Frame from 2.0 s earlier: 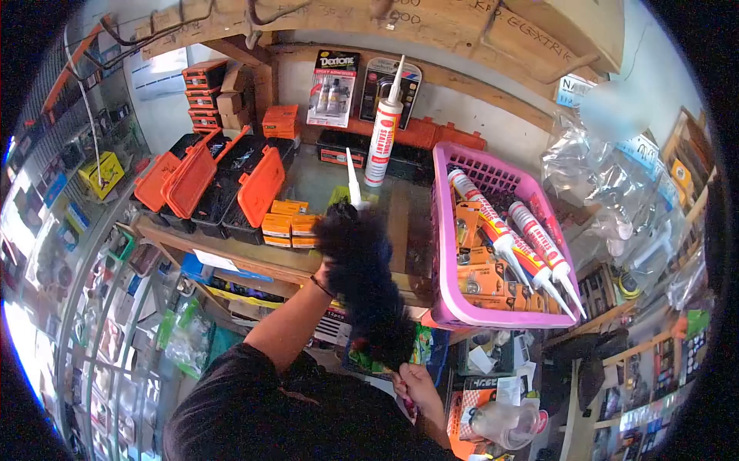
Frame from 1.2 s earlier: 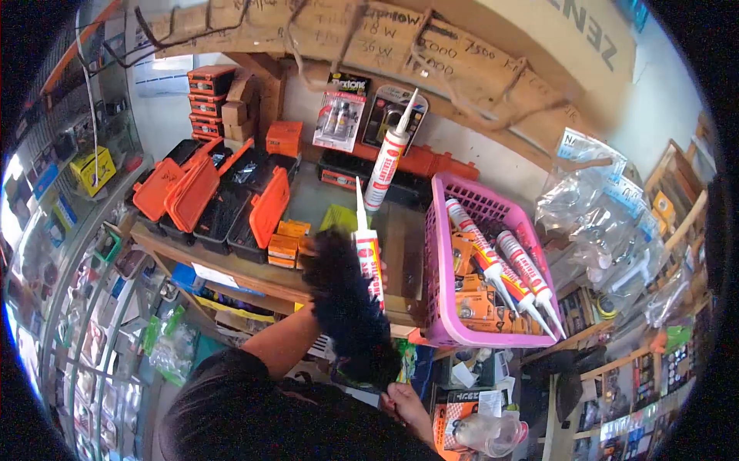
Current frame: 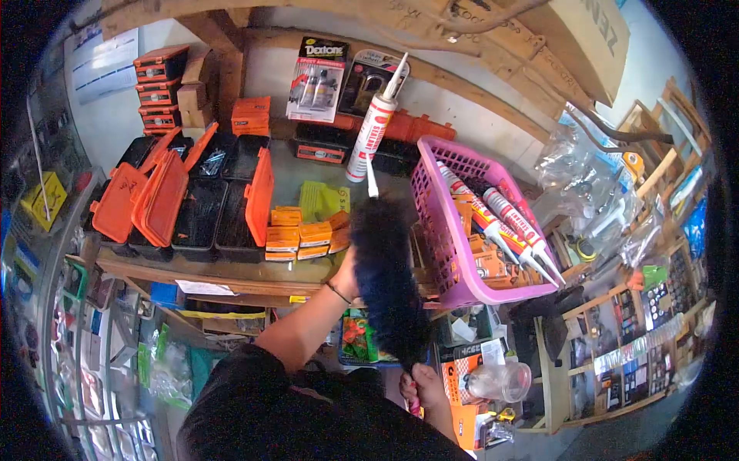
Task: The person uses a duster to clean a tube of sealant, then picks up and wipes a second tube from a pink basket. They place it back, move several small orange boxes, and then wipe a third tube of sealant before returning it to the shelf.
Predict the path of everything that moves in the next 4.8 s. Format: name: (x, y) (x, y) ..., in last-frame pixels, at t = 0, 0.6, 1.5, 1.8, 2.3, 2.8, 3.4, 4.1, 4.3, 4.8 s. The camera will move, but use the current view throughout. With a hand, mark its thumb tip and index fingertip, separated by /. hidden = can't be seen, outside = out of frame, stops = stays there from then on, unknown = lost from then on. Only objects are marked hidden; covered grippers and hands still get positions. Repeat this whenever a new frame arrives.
black feather duster: (388, 286) (398, 285) (419, 279) (413, 284) (406, 282) (385, 292) (411, 282) (405, 286) (418, 287) (411, 289)
left hand: (377, 235)/(395, 237) (375, 227)/(398, 229) (368, 219)/(392, 223) (367, 221)/(394, 223) (370, 225)/(394, 229) (369, 229)/(393, 229) (361, 221)/(386, 222) (363, 226)/(387, 227) (360, 226)/(384, 221) (365, 222)/(389, 230)

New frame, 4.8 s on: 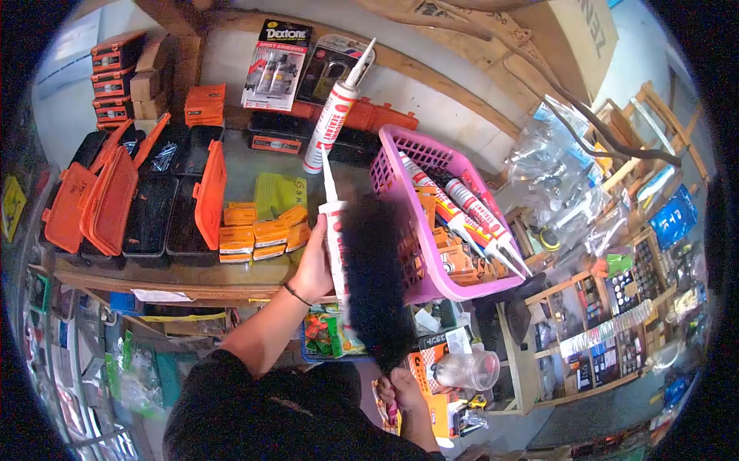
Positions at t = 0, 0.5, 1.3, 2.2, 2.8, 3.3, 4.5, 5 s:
black feather duster: (374, 286) (342, 293) (333, 288) (338, 286) (359, 274) (338, 287) (341, 272) (339, 274)
right hand: (393, 370)/(389, 388) (383, 372)/(379, 389) (380, 367)/(380, 385) (383, 366)/(382, 385) (391, 357)/(390, 376) (399, 356)/(399, 374) (392, 338)/(392, 359) (380, 346)/(384, 363)

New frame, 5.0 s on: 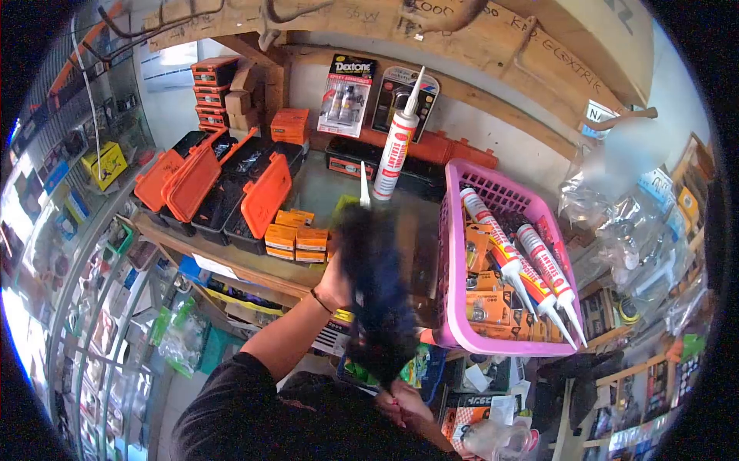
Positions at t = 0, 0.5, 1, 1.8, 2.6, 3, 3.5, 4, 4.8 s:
black feather duster: (378, 297) (393, 291) (372, 297) (352, 304) (344, 304) (406, 290) (367, 290) (364, 284) (373, 299)
left hand: (353, 235)/(382, 241) (359, 235)/(389, 236) (363, 236)/(382, 233) (362, 242)/(377, 242) (350, 242)/(382, 246) (351, 232)/(381, 234) (365, 255)/(387, 256) (365, 255)/(381, 260) (355, 242)/(385, 245)
right hand: (393, 379)/(391, 398) (398, 375)/(394, 397) (394, 382)/(391, 402) (392, 386)/(391, 404) (386, 388)/(388, 402) (402, 380)/(399, 399) (377, 383)/(370, 390) (362, 367)/(349, 370) (389, 367)/(377, 376)

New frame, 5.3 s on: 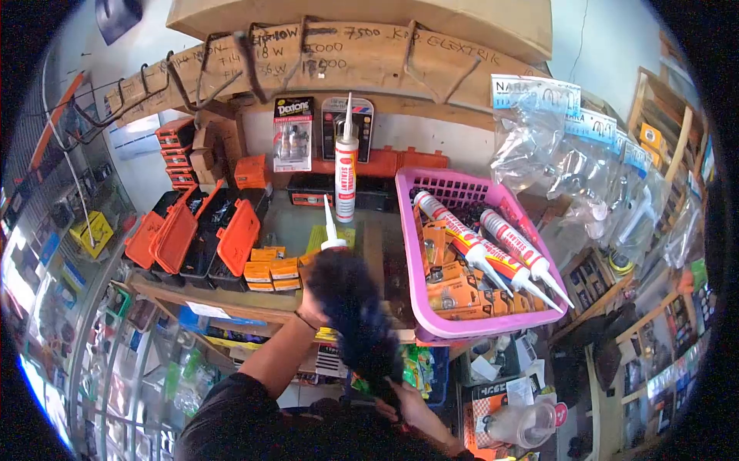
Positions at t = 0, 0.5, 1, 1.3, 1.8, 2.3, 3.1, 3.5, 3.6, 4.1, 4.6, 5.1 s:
black feather duster: (357, 323) (347, 321) (364, 307) (378, 301) (370, 304) (331, 313) (319, 329) (325, 325) (372, 296) (325, 317) (362, 309) (378, 308)
white silicone sealant tube with colorful label: (343, 282) (339, 286) (340, 285) (339, 290) (335, 290) (340, 276) (334, 281) (334, 281) (331, 291) (336, 270) (325, 275) (323, 277)
left hand: (321, 262)/(348, 255) (330, 266)/(336, 252) (331, 265)/(354, 262) (319, 254)/(346, 252) (316, 255)/(336, 256) (318, 259)/(342, 254) (313, 258)/(342, 256) (326, 261)/(344, 261) (313, 255)/(337, 251) (316, 263)/(341, 260) (307, 259)/(325, 262) (308, 260)/(330, 261)
right hand: (386, 383)/(380, 392) (393, 375)/(382, 389) (386, 367)/(381, 381) (388, 365)/(380, 381) (385, 361)/(380, 377) (372, 363)/(371, 377) (364, 374)/(363, 391) (366, 375)/(361, 375) (392, 358)/(378, 374) (356, 369)/(354, 386) (366, 376)/(353, 386) (383, 379)/(372, 390)

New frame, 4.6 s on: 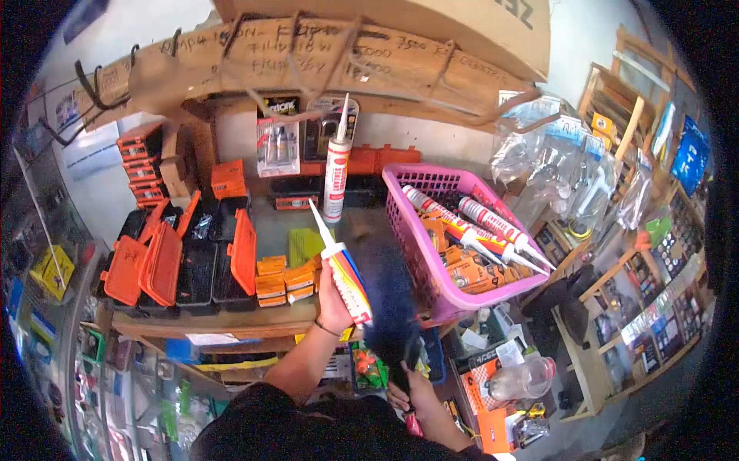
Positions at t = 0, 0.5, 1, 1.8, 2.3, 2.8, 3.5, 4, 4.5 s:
black feather duster: (388, 302) (396, 298) (369, 311) (372, 317) (380, 309) (379, 306) (382, 306) (385, 304) (361, 311)
left hand: (323, 264)/(345, 263) (324, 264)/(348, 262) (322, 262)/(345, 257) (322, 260)/(346, 259) (326, 262)/(356, 258) (327, 262)/(349, 260) (331, 263)/(361, 260) (329, 265)/(346, 258) (328, 268)/(354, 261)
right hand: (408, 362)/(397, 375) (420, 361)/(411, 375) (411, 362)/(403, 378) (412, 371)/(396, 390) (403, 371)/(393, 388) stops

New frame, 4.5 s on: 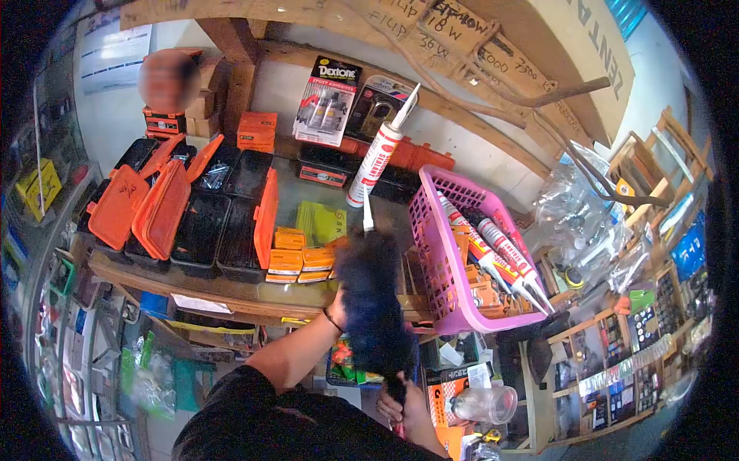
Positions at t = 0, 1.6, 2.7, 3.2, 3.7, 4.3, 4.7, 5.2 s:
black feather duster: (374, 309) (376, 308) (386, 308) (408, 302) (404, 303) (411, 305) (399, 305) (386, 314)
white silicone sealant tube with colorful label: (369, 274) (373, 271) (378, 276) (383, 289) stops
left hand: (353, 258)/(385, 257) (386, 273)/(393, 271) (375, 260)/(391, 266) (378, 248)/(402, 253) (377, 251)/(397, 251) (394, 253)/(409, 252) (381, 247)/(406, 251) (374, 252)/(400, 255)
right hand: (401, 372)/(388, 393) (407, 372)/(400, 392) (417, 362)/(407, 381) (428, 356)/(416, 373) (419, 364)/(414, 379) (418, 367)/(413, 387) (418, 363)/(406, 380) (411, 366)/(408, 388)

